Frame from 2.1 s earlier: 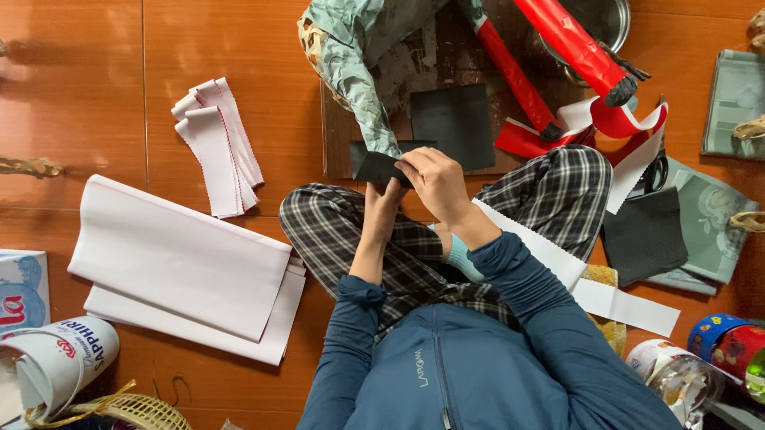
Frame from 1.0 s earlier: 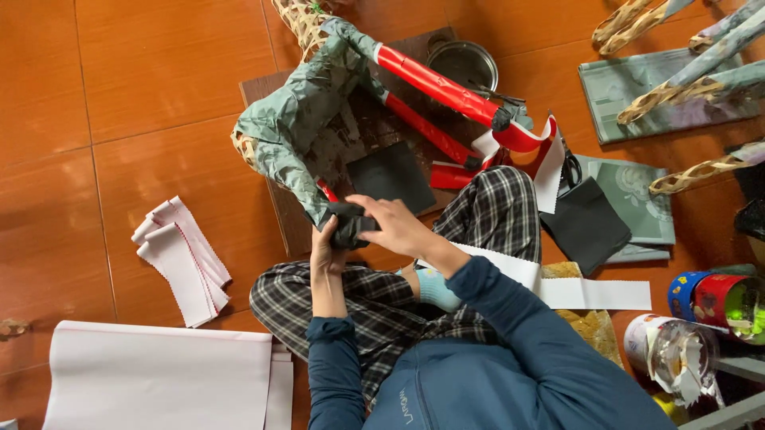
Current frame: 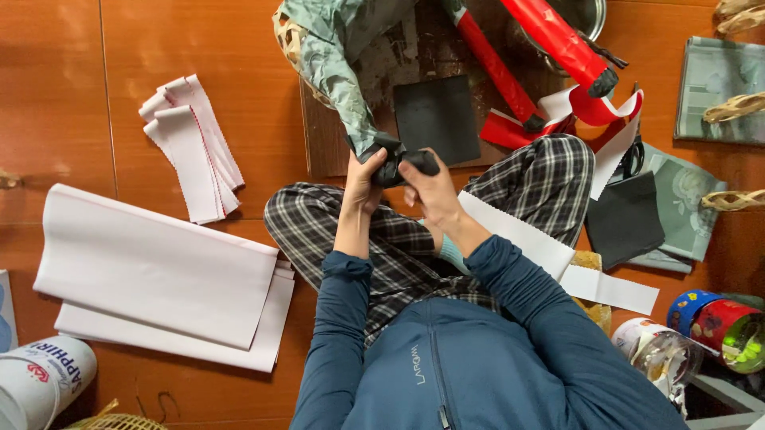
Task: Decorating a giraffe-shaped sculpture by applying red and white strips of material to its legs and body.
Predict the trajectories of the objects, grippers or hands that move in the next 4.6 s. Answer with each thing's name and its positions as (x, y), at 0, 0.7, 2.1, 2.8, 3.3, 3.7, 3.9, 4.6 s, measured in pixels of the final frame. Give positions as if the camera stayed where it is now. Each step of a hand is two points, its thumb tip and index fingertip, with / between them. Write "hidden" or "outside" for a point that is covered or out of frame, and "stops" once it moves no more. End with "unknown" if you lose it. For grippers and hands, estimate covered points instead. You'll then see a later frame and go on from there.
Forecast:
paper-covered woven giraffe sculpture: (353, 17) (355, 25) outside (381, 1) (367, 18) (373, 38) (366, 4) (343, 12)
black paper square: (392, 162) (388, 162) (357, 175) (355, 184) (331, 178) hidden hidden hidden
long red and white paper strip: (557, 269) (557, 269) (560, 268) (642, 89) (607, 126) (608, 137) (631, 143) (454, 125)
left hand: (385, 148)/(368, 136) (384, 145)/(369, 134) (366, 156)/(344, 148) (363, 173)/(351, 159) (355, 180)/(325, 165) (354, 189)/(326, 174) (373, 165)/(361, 149) (347, 140)/(356, 134)
right hand: (400, 164)/(411, 162) (388, 151)/(400, 120) (483, 199)/(490, 202) outside (501, 48)/(498, 55) (589, 49)/(565, 47) (667, 47)/(644, 5) (356, 160)/(339, 136)

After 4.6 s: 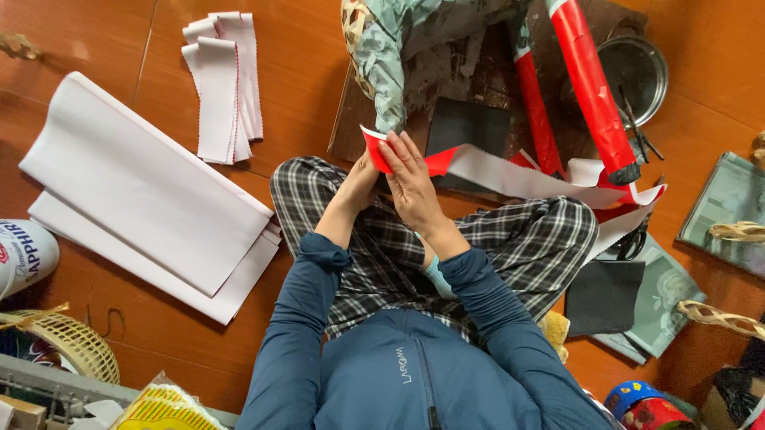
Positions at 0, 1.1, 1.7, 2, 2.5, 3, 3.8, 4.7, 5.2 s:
paper-covered woven giraffe sculpture: (430, 14) (402, 45) (404, 46) (410, 43) (424, 38) (415, 37) (432, 10) (439, 10) (442, 10)
long red and white paper strip: (490, 173) (501, 162) (513, 158) (502, 151) (500, 145) (460, 168) (389, 146) (456, 138) (452, 138)
left hand: (381, 143)/(392, 138) (377, 156)/(369, 149) (400, 161)/(395, 145) (411, 161)/(401, 148) (412, 159)/(401, 158) (387, 158)/(381, 138) (352, 152)/(346, 140) (412, 162)/(391, 144) (417, 165)/(380, 122)
right hand: (383, 171)/(377, 142) (424, 163)/(425, 167) (419, 156)/(431, 177) (408, 183)/(423, 177) (393, 173)/(422, 138) (388, 154)/(387, 146) (386, 156)/(386, 145) (420, 139)/(416, 152) (395, 111)/(397, 109)

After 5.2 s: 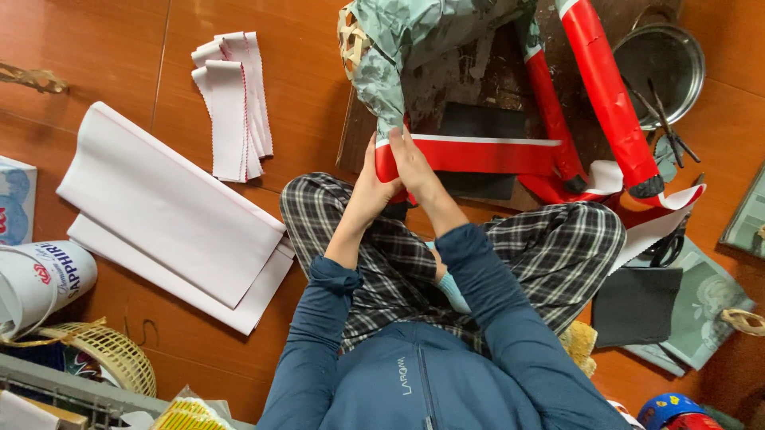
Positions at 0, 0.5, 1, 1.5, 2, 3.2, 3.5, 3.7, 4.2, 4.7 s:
paper-covered woven giraffe sculpture: (436, 18) (448, 12) (466, 6) (453, 12) (466, 17) (452, 13) (442, 15) stops
long red and white paper strip: (442, 155) (380, 159) (426, 105) (430, 135) (428, 138) (429, 102) (407, 120) (407, 127) (391, 160) (394, 168)
left hand: (415, 177)/(377, 134) (355, 142)/(290, 121) (454, 118)/(507, 80) (403, 139)/(354, 102) (422, 161)/(384, 119) (465, 128)/(432, 66) (392, 127)/(399, 130) (399, 136)/(396, 136) (414, 141)/(402, 145) (413, 140)/(404, 149)
right hand: (389, 123)/(395, 119) (395, 125)/(387, 139) (396, 167)/(409, 136) (424, 128)/(421, 133) (441, 147)/(423, 162) (452, 119)/(428, 122) (417, 114)/(427, 110) (424, 115)/(435, 111) (423, 123)/(419, 119) (364, 101)/(389, 86)

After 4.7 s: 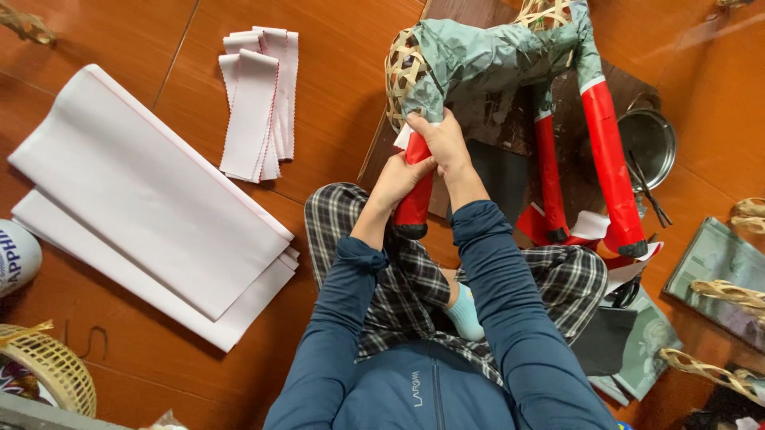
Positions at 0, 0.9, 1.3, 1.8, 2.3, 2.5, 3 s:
paper-covered woven giraffe sculpture: (493, 57) (511, 64) (517, 66) (521, 76) (517, 82) (523, 74) (582, 59)
black paper square: (409, 231) (410, 238) (413, 240) (416, 243) (408, 248) (402, 240) (429, 198)
long red and white paper strip: (415, 185) (416, 189) (422, 188) (422, 190) (412, 194) (412, 183) (473, 144)
left hand: (442, 162)/(427, 169) (422, 88)/(409, 58) (420, 105)/(406, 67) (420, 111)/(403, 73) (415, 92)/(419, 70) (418, 75)/(407, 50) (425, 196)/(424, 180)
right hand: (401, 116)/(421, 108) (425, 137)/(423, 128) (429, 138)/(423, 125) (429, 141)/(422, 130) (424, 150)/(420, 140) (418, 167)/(429, 148) (462, 165)/(480, 119)

